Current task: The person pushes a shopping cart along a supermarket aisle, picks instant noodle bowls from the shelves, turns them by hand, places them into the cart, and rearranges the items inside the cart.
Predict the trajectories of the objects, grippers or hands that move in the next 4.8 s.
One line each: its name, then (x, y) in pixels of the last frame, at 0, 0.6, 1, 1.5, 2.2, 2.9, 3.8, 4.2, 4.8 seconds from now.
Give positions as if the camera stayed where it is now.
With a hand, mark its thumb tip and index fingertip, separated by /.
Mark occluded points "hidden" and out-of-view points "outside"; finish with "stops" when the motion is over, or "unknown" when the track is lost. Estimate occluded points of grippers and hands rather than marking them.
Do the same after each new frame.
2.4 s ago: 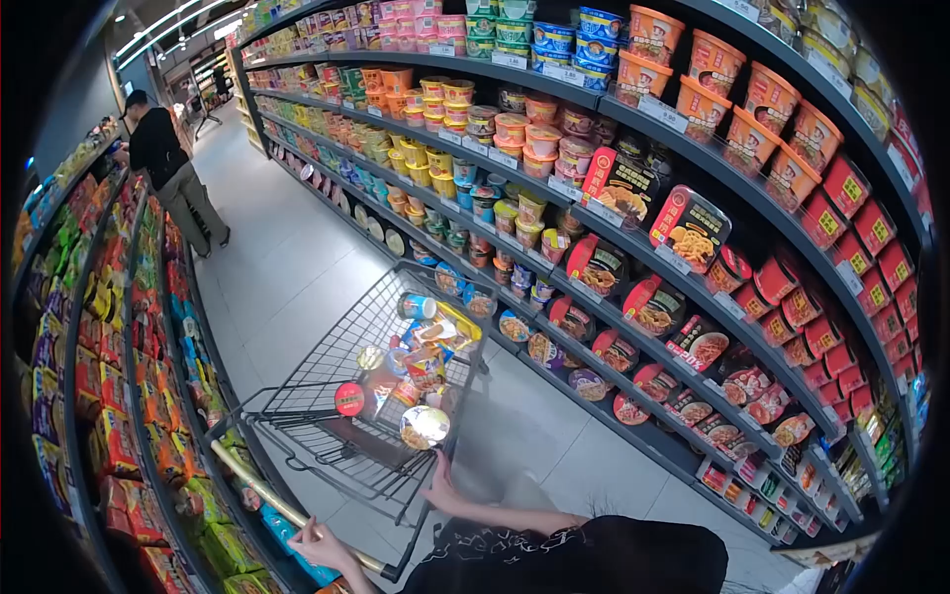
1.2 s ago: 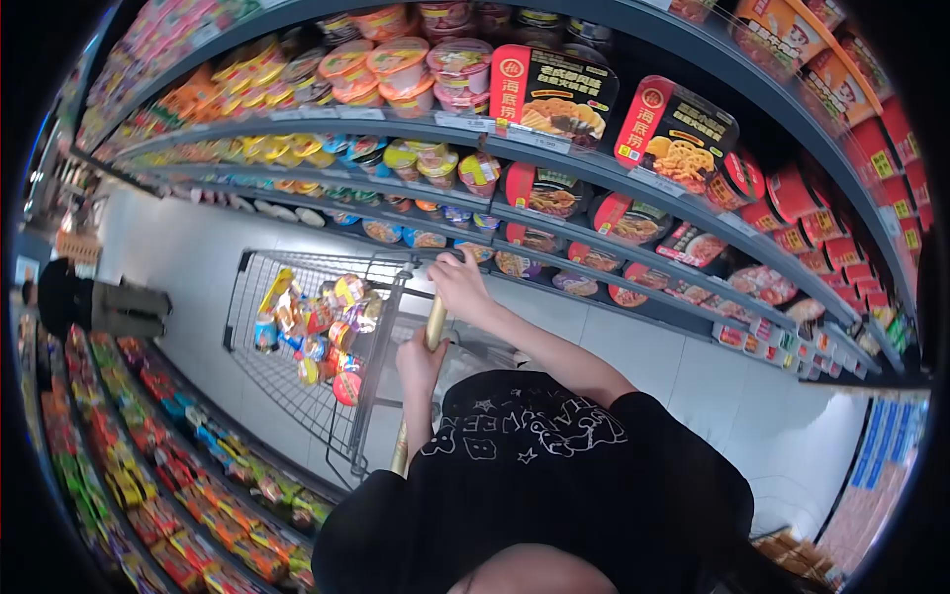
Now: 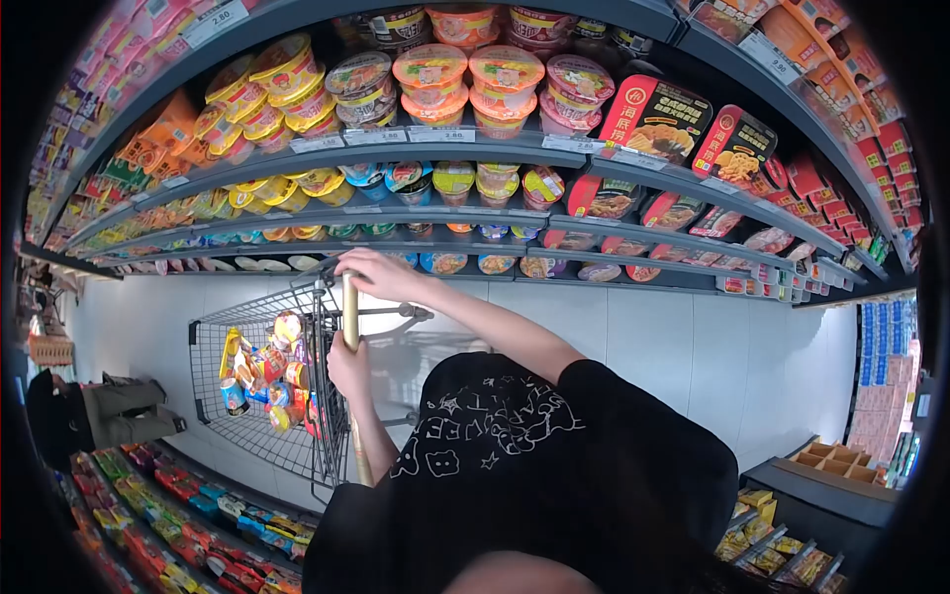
orange noodle bowl: (465, 24) (457, 18) (469, 26) (467, 223) (440, 260) (454, 277) (456, 270) (477, 229) (462, 18)
left hand: (361, 342)/(350, 341) (345, 335)/(334, 337) (355, 339)/(342, 340) (434, 302)/(361, 235) (415, 292)/(397, 228) (441, 307)/(419, 245) (443, 297)/(426, 233) (464, 269)/(435, 198) (422, 292)/(414, 257)
right hand: (353, 277)/(346, 277) (438, 27)/outside (464, 29)/(505, 9) (519, 206)/(471, 193) (466, 293)/(474, 214) (470, 304)/(487, 222) (478, 302)/(484, 228) (485, 264)/(504, 200) (453, 23)/outside

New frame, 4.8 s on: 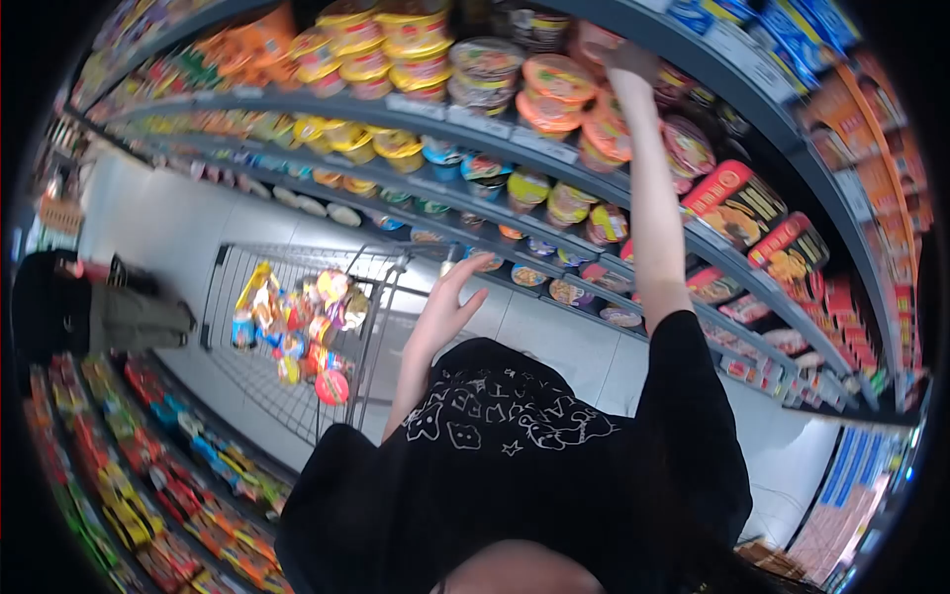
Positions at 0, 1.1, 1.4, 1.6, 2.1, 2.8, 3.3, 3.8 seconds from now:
wire shopping cart: (312, 334) (355, 376) (363, 362) (347, 357) (277, 327) (236, 295) (215, 283) (216, 284)
left hand: (487, 292)/(492, 256) (472, 409)/(456, 410) (489, 398)/(469, 399) (477, 394)/(463, 398) (384, 342)/(381, 323) (299, 322)/(302, 308) (270, 300)/(282, 276) (263, 291)/(271, 276)
right hand: (595, 46)/(620, 23) (462, 372)/(476, 374) (474, 356)/(484, 359) (457, 345)/(466, 349) (359, 317)/(371, 320) (284, 301)/(289, 301) (278, 178)/(270, 167) (379, 35)/(450, 8)

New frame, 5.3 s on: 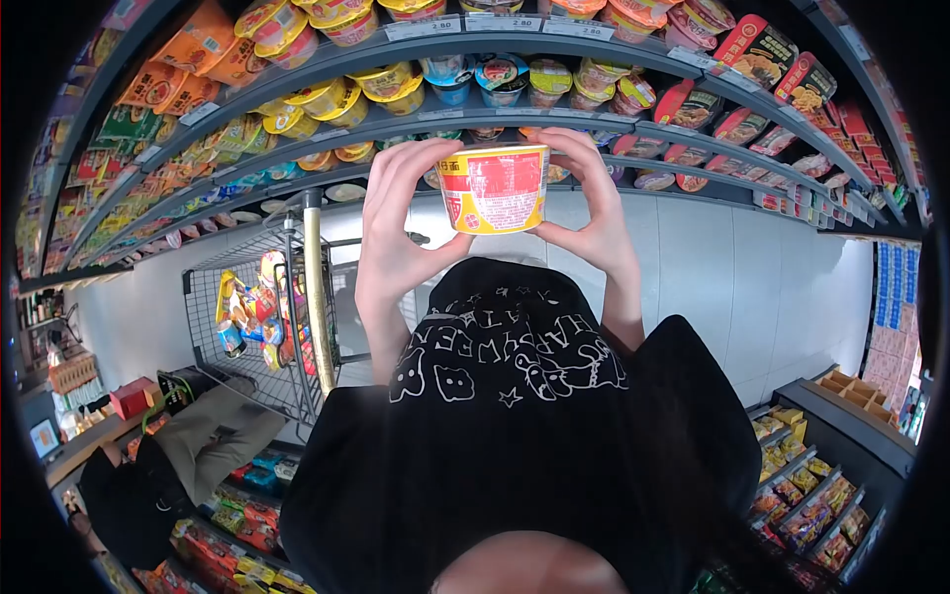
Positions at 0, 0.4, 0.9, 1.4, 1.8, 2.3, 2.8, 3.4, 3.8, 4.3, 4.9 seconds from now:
wire shopping cart: (264, 316) (264, 316) (264, 316) (264, 316) (264, 316) (264, 316) (269, 341) (265, 347) (261, 340) (256, 326) (286, 311)
small yellow noodle bowl with red label: (494, 189) (509, 193) (570, 181) (424, 324) (337, 416) (270, 436) (263, 279) (261, 303) (310, 322) (315, 313) (302, 299)
left hand: (462, 221)/(455, 150) (475, 229)/(471, 152) (559, 248)/(503, 135) (471, 335)/(386, 335) (354, 460)/(293, 431) (269, 443)/(263, 418) (262, 287)/(258, 282) (261, 311)/(261, 302) (309, 327)/(307, 322) (311, 317)/(317, 314) (315, 311)/(314, 303)
right hand: (531, 222)/(544, 140) (544, 228)/(561, 147) (596, 218)/(608, 142) (465, 343)/(426, 253) (342, 417)/(325, 376) (297, 442)/(285, 419) (342, 428)/(341, 405) (356, 430)/(366, 409) (361, 427)/(373, 407) (360, 415)/(367, 392) (316, 331)/(317, 316)

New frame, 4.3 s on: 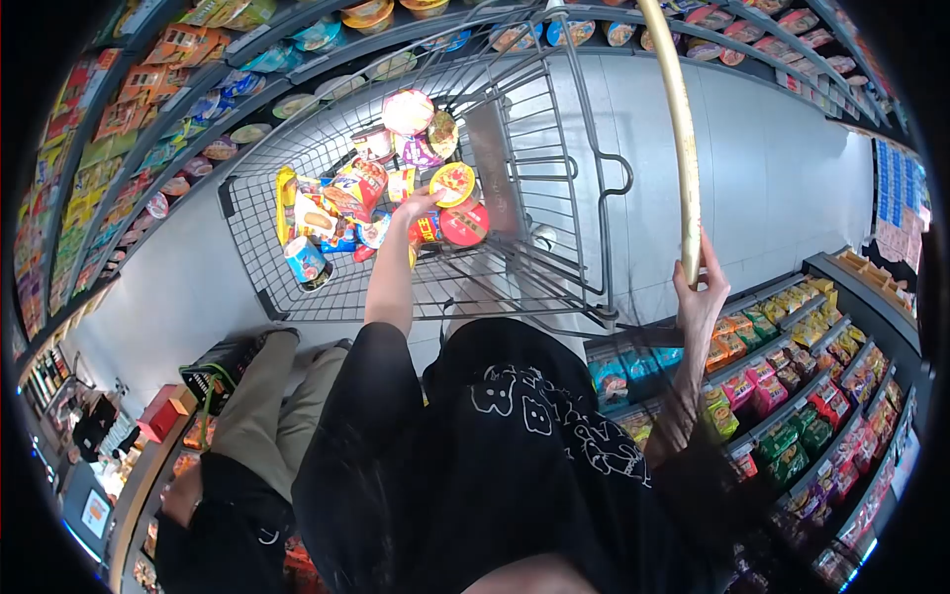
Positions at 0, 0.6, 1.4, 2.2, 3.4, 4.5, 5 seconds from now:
wire shopping cart: (438, 193) (424, 184) (424, 184) (391, 160) (431, 168) (287, 218) (223, 257)
small yellow noodle bowl with red label: (451, 184) (436, 166) stops
red-lidded noodle cup: (465, 223) (457, 227) (534, 174) stops
left hand: (445, 191)/(441, 190) (430, 189)/(424, 180) (309, 296)/(270, 314) (277, 243)/(269, 249) (305, 182)/(321, 165) (238, 247)/(246, 226) (205, 287)/(211, 273)
right hand: (683, 268)/(701, 233) (469, 203)/(463, 185) (485, 201)/(474, 184) (383, 259)/(395, 239) (333, 226)/(339, 215) (274, 262)/(280, 261) (234, 278)/(240, 272)

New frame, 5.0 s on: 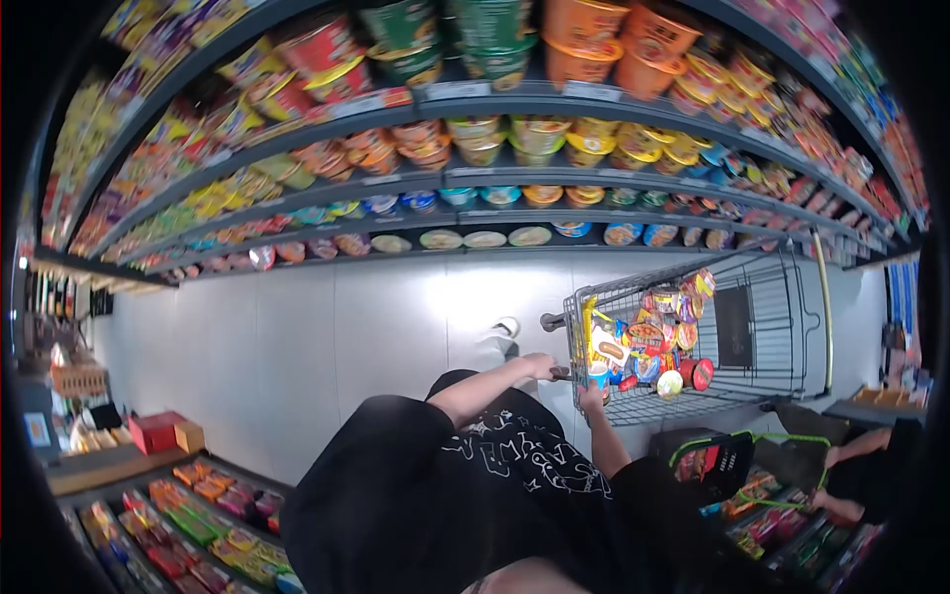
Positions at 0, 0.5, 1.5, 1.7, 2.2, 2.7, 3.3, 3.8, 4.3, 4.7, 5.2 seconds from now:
wire shopping cart: (683, 334) (626, 333) (505, 333) (461, 328) (391, 334) (349, 334) (334, 319) stops
large yellow noodle tub: hidden (197, 196) (197, 196) (197, 196) (197, 196) (197, 196) (202, 200) (166, 247) (160, 235) stops
left hand: (547, 381)/(557, 365) (341, 356)/(343, 350) (279, 391)/(284, 387) (261, 374)/(266, 370) (212, 340)/(218, 335) (182, 219)/(186, 218) (188, 198)/(190, 195) (157, 249)/(167, 242) (149, 240)/(151, 227) (148, 232)/(154, 219) (155, 229)/(162, 219)
right hand: (580, 385)/(589, 381) (523, 375)/(531, 380) (413, 362)/(423, 369) (383, 352)/(393, 360) (332, 336)/(342, 344) (297, 338)/(306, 345) (260, 267)/(264, 260) (158, 249)/(164, 222) (156, 232)/(169, 218) (156, 228)/(170, 212) (153, 243)/(156, 217)

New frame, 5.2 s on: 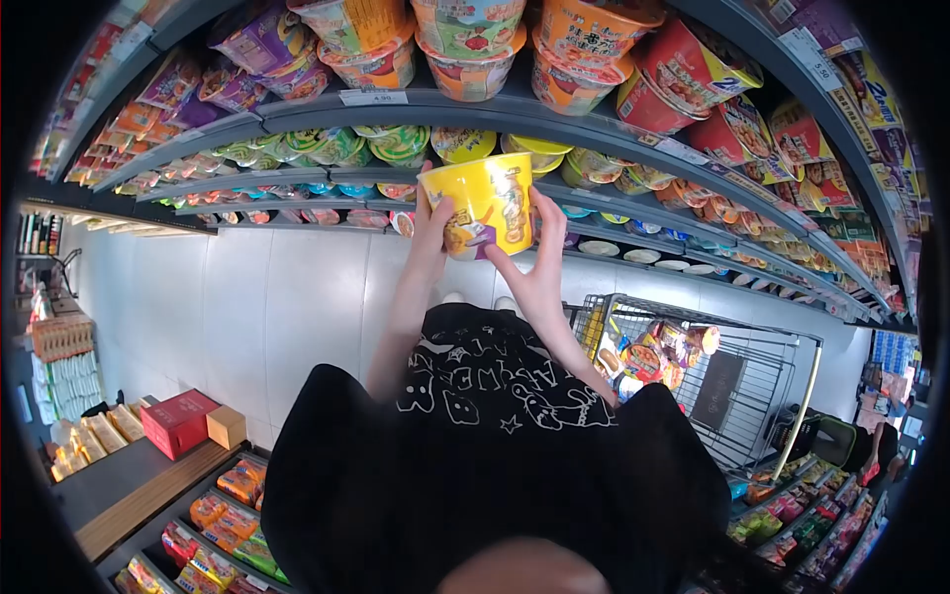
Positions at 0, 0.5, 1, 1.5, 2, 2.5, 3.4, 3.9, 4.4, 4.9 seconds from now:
wire shopping cart: (690, 374) (690, 374) (690, 374) (690, 374) (690, 374) (690, 374) (690, 355) (683, 359) (656, 369) (578, 384)
large yellow noodle tub: (481, 206) (485, 222) (496, 243) (574, 359) (645, 350) (611, 331) stops
left hand: (451, 198)/(429, 167) (431, 200)/(462, 167) (488, 222)/(506, 200) (631, 345)/(642, 325) (591, 315)/(598, 300) (547, 316)/(549, 301) (522, 320)/(523, 300) (448, 287)/(453, 271) (334, 286)/(334, 301) (327, 294)/(329, 308)
right hand: (492, 250)/(540, 197) (519, 242)/(536, 194) (546, 287)/(571, 253) (635, 375)/(628, 379) (670, 367)/(667, 365) (628, 343)/(625, 346) (578, 374)/(580, 374) (596, 332)/(604, 333) (575, 343)/(578, 339) (510, 334)/(521, 336)

